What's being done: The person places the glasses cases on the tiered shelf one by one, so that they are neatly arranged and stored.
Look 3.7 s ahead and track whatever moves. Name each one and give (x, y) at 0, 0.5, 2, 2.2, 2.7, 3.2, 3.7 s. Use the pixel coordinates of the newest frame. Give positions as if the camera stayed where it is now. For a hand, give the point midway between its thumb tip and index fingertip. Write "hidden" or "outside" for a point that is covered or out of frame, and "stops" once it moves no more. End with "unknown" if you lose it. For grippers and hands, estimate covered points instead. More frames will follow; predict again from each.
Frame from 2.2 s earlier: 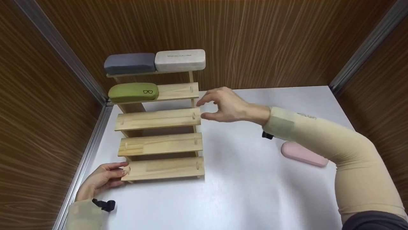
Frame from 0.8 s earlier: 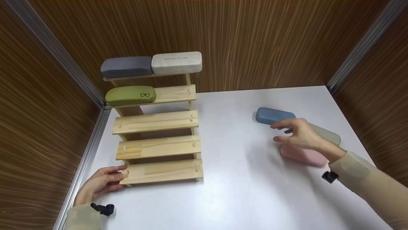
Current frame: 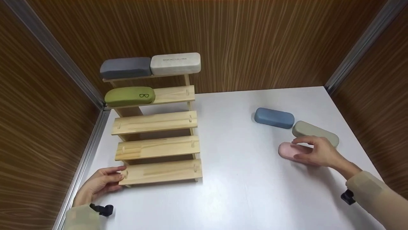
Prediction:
pink glasses case: (301, 154) (301, 154) (290, 150) (285, 145) (273, 138) (259, 133) (247, 128)
right hand: (296, 149) (299, 151) (289, 148) (284, 144) (272, 137) (259, 132) (248, 127)

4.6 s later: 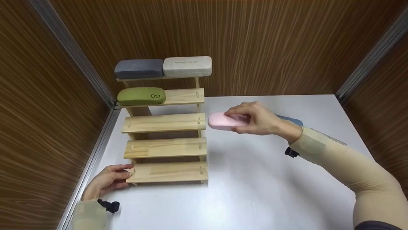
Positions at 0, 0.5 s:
pink glasses case: (231, 121) (217, 106)
right hand: (232, 121) (217, 105)

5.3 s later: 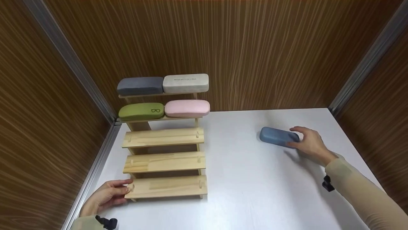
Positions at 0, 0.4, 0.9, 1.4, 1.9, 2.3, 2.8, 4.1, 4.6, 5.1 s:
light blue glasses case: (280, 137) (279, 137) (280, 137) (280, 137) (280, 137) (278, 137) (276, 138) (263, 140) (252, 144) (236, 145)
right hand: (291, 135) (293, 138) (292, 139) (291, 137) (290, 137) (288, 136) (286, 137) (275, 141) (265, 145) (250, 146)

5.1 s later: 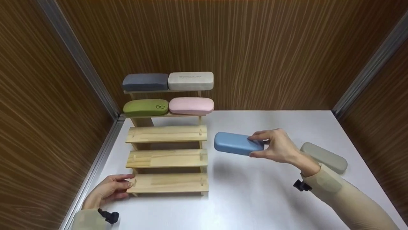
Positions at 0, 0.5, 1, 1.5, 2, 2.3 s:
light blue glasses case: (239, 144) (225, 147) (211, 152) (193, 153) (174, 145) (163, 141)
right hand: (252, 145) (238, 148) (225, 153) (208, 152) (190, 146) (179, 140)

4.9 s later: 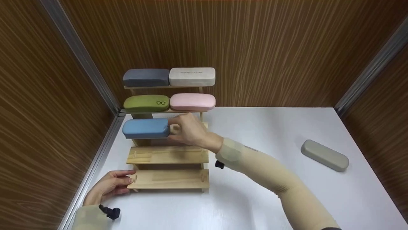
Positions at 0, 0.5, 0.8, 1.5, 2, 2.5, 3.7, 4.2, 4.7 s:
right hand: (172, 130) (201, 126) (223, 126) (265, 125) (288, 129) (307, 135) (325, 153) stops

